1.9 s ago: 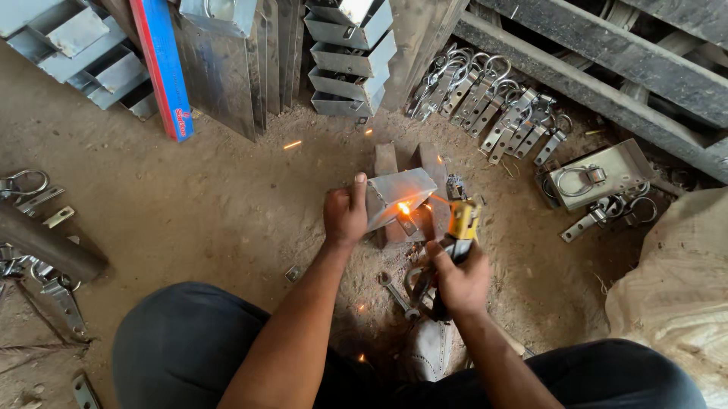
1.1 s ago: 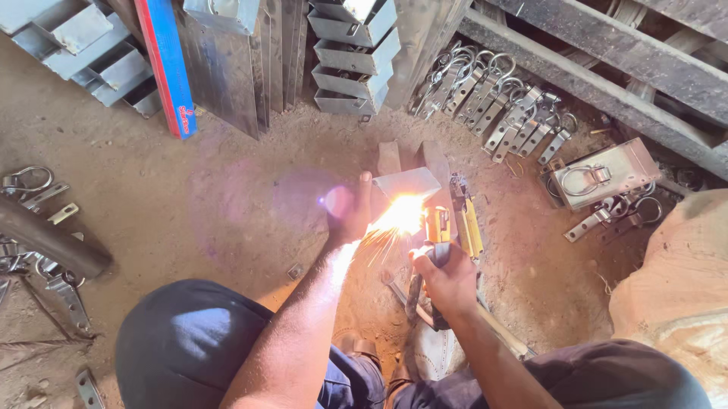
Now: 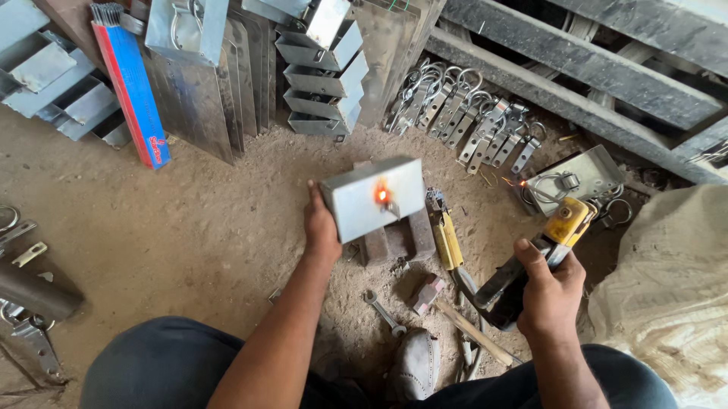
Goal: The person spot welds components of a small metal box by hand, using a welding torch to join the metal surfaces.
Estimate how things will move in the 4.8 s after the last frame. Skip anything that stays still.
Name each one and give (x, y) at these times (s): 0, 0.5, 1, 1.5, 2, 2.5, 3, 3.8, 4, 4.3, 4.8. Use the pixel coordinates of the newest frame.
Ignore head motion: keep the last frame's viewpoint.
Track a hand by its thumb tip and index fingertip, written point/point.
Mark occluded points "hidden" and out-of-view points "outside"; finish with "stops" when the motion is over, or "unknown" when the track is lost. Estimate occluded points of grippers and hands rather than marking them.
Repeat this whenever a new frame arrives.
small grey sheet-metal box: (375, 198) (391, 207) stops
yellow and black welding electrode holder: (546, 252) (527, 247) (481, 250) (438, 236) (426, 232) (425, 231) (425, 233) (426, 235) (426, 232) (432, 232) (426, 234)
left hand: (310, 188)/(343, 191) (341, 183)/(356, 196) (354, 198)/(354, 211) (400, 239)/(388, 225) (428, 274)/(420, 268) (426, 277)/(416, 264) (429, 280)/(412, 271) (427, 277)/(410, 263) (422, 269)/(404, 252) (425, 273)/(415, 266) (428, 276)/(416, 266)
right hand: (521, 243)/(531, 245) (500, 245)/(511, 252) (457, 251)/(470, 252) (417, 240)/(431, 242) (405, 238)/(423, 242) (405, 237)/(426, 238) (404, 239)/(418, 241) (407, 236)/(416, 239) (403, 244)/(418, 240) (410, 238)/(429, 238) (406, 242)/(425, 240)

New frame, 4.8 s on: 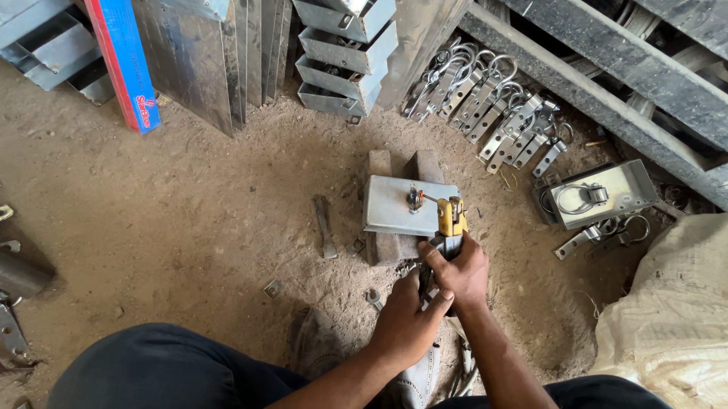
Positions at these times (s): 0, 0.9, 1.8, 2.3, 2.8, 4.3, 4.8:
yellow and black welding electrode holder: (449, 242) (450, 246) (462, 241) (471, 239) (560, 249) (531, 261) (532, 277)
small metal tab with a hole: hidden hidden hidden hidden hidden (343, 221) (377, 234)
left hand: (451, 294)/(434, 277) (449, 301)/(429, 282) (439, 289)/(430, 265) (441, 286)/(438, 263) (367, 231)/(360, 231) (343, 222)/(338, 212) (382, 241)/(379, 232)
right hand: (424, 247)/(444, 247) (427, 251)/(439, 253) (436, 240)/(449, 242) (433, 264)/(461, 245) (527, 266)/(537, 249) (508, 271)/(511, 265) (502, 284)/(506, 282)

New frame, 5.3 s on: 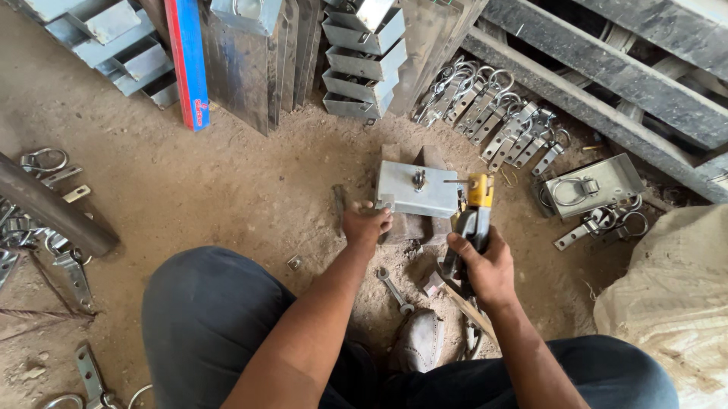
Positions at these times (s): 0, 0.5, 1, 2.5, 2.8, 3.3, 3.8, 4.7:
yellow and black welding electrode holder: (474, 220) (440, 211) (424, 216) (420, 217) stops
right hand: (453, 237)/(465, 236) (419, 223)/(432, 226) (403, 224)/(422, 236) (399, 227)/(419, 233) stops

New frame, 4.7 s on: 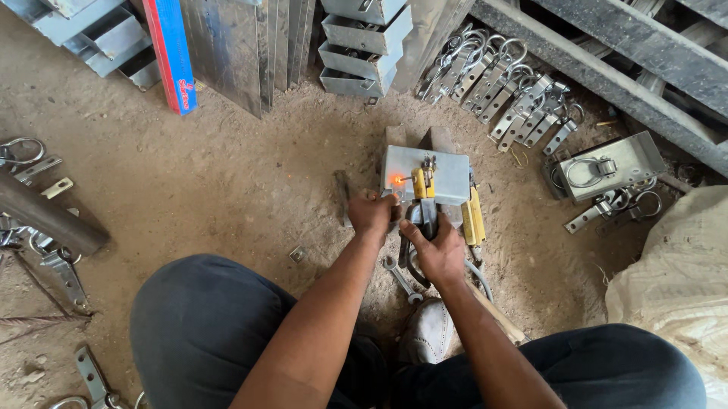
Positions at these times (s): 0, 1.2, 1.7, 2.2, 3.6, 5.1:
yellow and black welding electrode holder: (424, 210) (424, 214) (434, 211) (452, 219) (427, 231) (434, 228)
left hand: (395, 196)/(384, 196) (392, 194)/(380, 193) (378, 192)/(366, 196) (244, 139)/(252, 150) (438, 268)/(413, 243) (439, 277)/(416, 255)
right hand: (402, 223)/(425, 226) (405, 228)/(417, 224) (413, 223)/(433, 215) (431, 229)/(443, 229) (405, 244)/(426, 254) (412, 244)/(434, 247)

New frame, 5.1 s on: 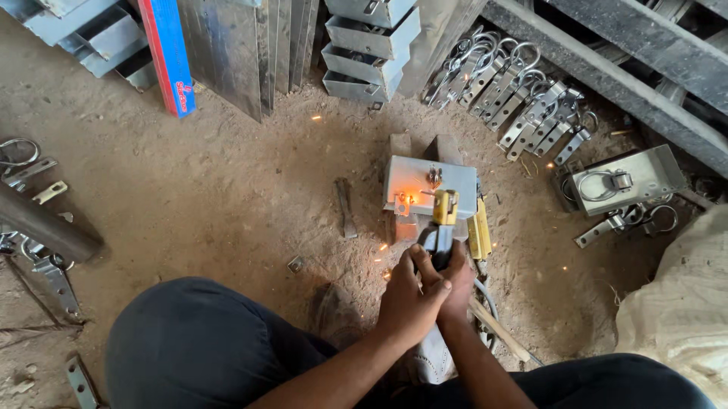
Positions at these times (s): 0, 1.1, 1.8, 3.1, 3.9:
left hand: (444, 287)/(421, 263) (443, 287)/(405, 250) (451, 286)/(409, 246) (452, 289)/(413, 259) (465, 287)/(435, 254)

